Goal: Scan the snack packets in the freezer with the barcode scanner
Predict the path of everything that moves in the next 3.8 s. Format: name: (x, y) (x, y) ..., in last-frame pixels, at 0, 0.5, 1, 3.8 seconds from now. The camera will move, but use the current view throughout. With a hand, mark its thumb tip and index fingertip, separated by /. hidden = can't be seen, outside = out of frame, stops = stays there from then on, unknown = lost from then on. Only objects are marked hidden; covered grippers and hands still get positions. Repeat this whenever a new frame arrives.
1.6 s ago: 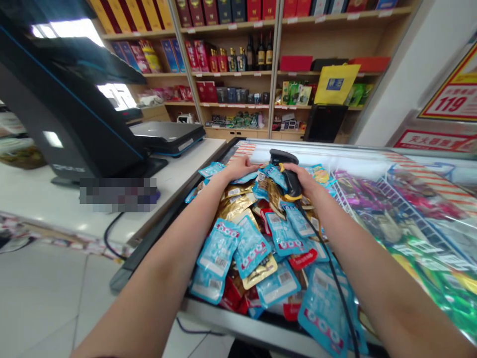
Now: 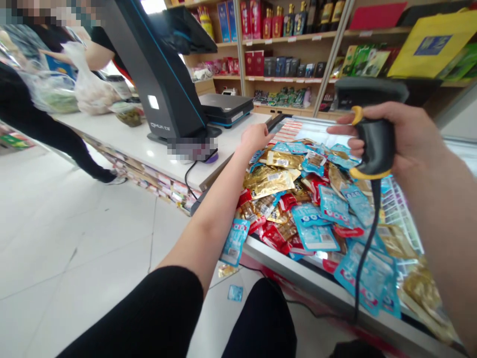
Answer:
black and yellow barcode scanner: (374, 124) (253, 266) (289, 243) hidden
blue and red snack packet: (236, 242) (246, 273) (250, 287) (250, 287)
left hand: (274, 134)/(268, 137) (259, 125)/(260, 129) (214, 138)/(217, 139) (244, 336)/(247, 328)
right hand: (363, 120)/(333, 130) (240, 252)/(242, 256) (275, 234)/(266, 236) unknown

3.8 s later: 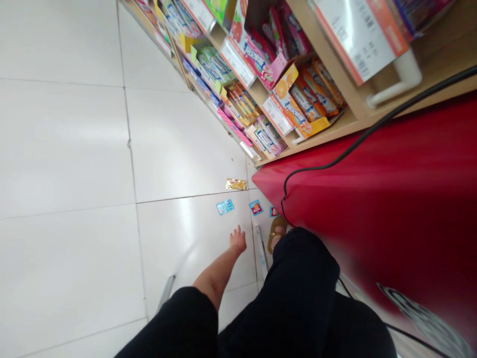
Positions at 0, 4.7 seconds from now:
blue and red snack packet: (256, 208) (247, 224)
blue and red snack packet: (274, 212) (258, 236)
left hand: (242, 241)/(244, 234) (246, 230)/(241, 220)

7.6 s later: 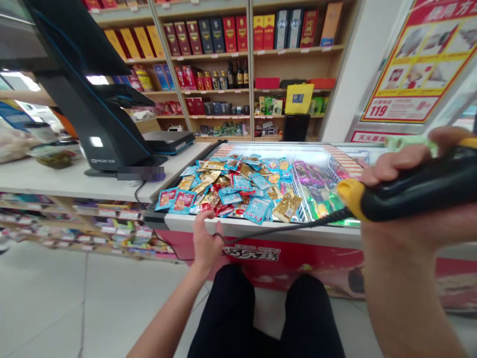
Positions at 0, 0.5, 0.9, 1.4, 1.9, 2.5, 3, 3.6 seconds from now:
black and yellow barcode scanner: hidden (307, 210) (299, 187) (322, 181) (318, 177) (314, 174) (313, 187) (305, 197)
gold snack packet: (287, 207) (287, 207) (287, 207) (299, 182) (298, 176) (287, 172) (285, 176) (281, 174)
left hand: (225, 225)/(218, 218) (264, 222)/(266, 205) (274, 199)/(273, 182) (300, 190)/(294, 181) (290, 181)/(291, 176) (289, 173)/(283, 173) (280, 176)/(278, 176) (274, 175)/(273, 173)

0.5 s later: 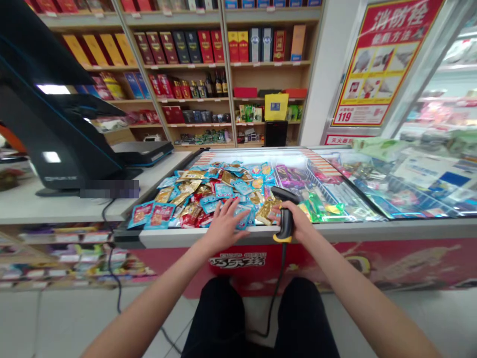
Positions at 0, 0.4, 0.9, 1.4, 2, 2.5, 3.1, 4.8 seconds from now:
black and yellow barcode scanner: (286, 212) (279, 190) (299, 183) (295, 180) (291, 177) (291, 189) (283, 199) hidden
pile of snack packets: (216, 194) (209, 192) (204, 192) stops
gold snack packet: (270, 212) (270, 212) (279, 186) (278, 180) (267, 177) (266, 181) (262, 179) (295, 192)
left hand: (247, 228)/(248, 211) (256, 204)/(254, 188) (281, 194)/(275, 185) (271, 186)/(272, 181) (268, 178)/(263, 179) (260, 181)/(259, 181) (255, 180)/(254, 178) unknown
right hand: (281, 205)/(278, 206) (277, 183)/(276, 185) (295, 177)/(295, 179) (289, 174)/(289, 176) (286, 173)/(286, 173) (283, 190)/(286, 193) (273, 202)/(279, 205) unknown

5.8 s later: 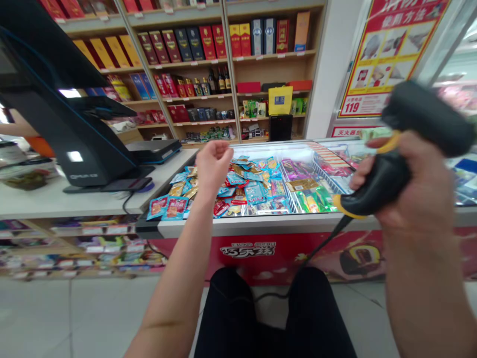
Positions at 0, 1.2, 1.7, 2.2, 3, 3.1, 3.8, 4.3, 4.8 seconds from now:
black and yellow barcode scanner: (399, 154) (300, 185) (299, 185) (298, 192) (295, 191) (294, 191) (324, 188) (323, 191) (288, 192)
blue snack packet: hidden (260, 160) (280, 183) (266, 174) (264, 174) (263, 174) (289, 182) (308, 188) (308, 188)
left hand: (233, 152)/(231, 147) (262, 169)/(261, 167) (283, 190)/(279, 187) (268, 177)/(265, 176) (264, 178)/(263, 177) (264, 178)/(262, 177) unknown
right hand: (370, 147)/(354, 157) (290, 183)/(295, 183) (289, 186)/(294, 185) (290, 195)/(295, 197) (289, 195)/(293, 197) (288, 194)/(292, 197) (316, 184)/(319, 189) (315, 188)/(319, 190) (281, 189)/(284, 190)

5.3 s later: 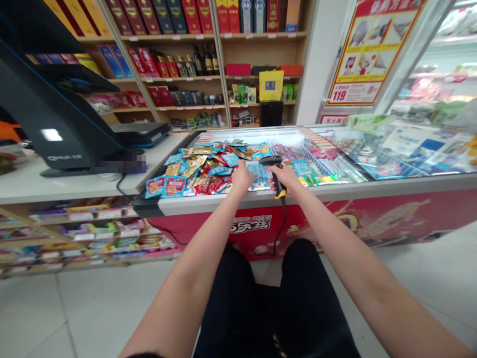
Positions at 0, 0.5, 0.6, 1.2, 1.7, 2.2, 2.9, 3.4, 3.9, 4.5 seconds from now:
black and yellow barcode scanner: (275, 172) (281, 165) (283, 163) (292, 158) (302, 156) (305, 155) (325, 155) (304, 166) (277, 168) (282, 161)
blue snack packet: (256, 169) (261, 165) (263, 164) (271, 159) (284, 158) (287, 158) (308, 162) stops
blue snack packet: (255, 169) (255, 169) (255, 169) (255, 169) (255, 169) (255, 169) (255, 169) (254, 169) (260, 170) (264, 163)
left hand: (254, 176)/(245, 162) (261, 171)/(256, 164) (261, 170)/(260, 166) (268, 164)/(266, 163) (279, 163)/(276, 161) (281, 164)/(278, 162) (295, 162)/(296, 159) (275, 167)/(271, 160) (265, 180)/(251, 169) (262, 168)/(259, 169)
right hand: (268, 168)/(272, 170) (274, 161)/(277, 167) (276, 160)/(279, 165) (285, 154)/(287, 159) (295, 151)/(298, 157) (297, 151)/(299, 158) (318, 150)/(321, 157) (296, 163)/(298, 167) (270, 164)/(273, 168) (274, 157)/(277, 162)

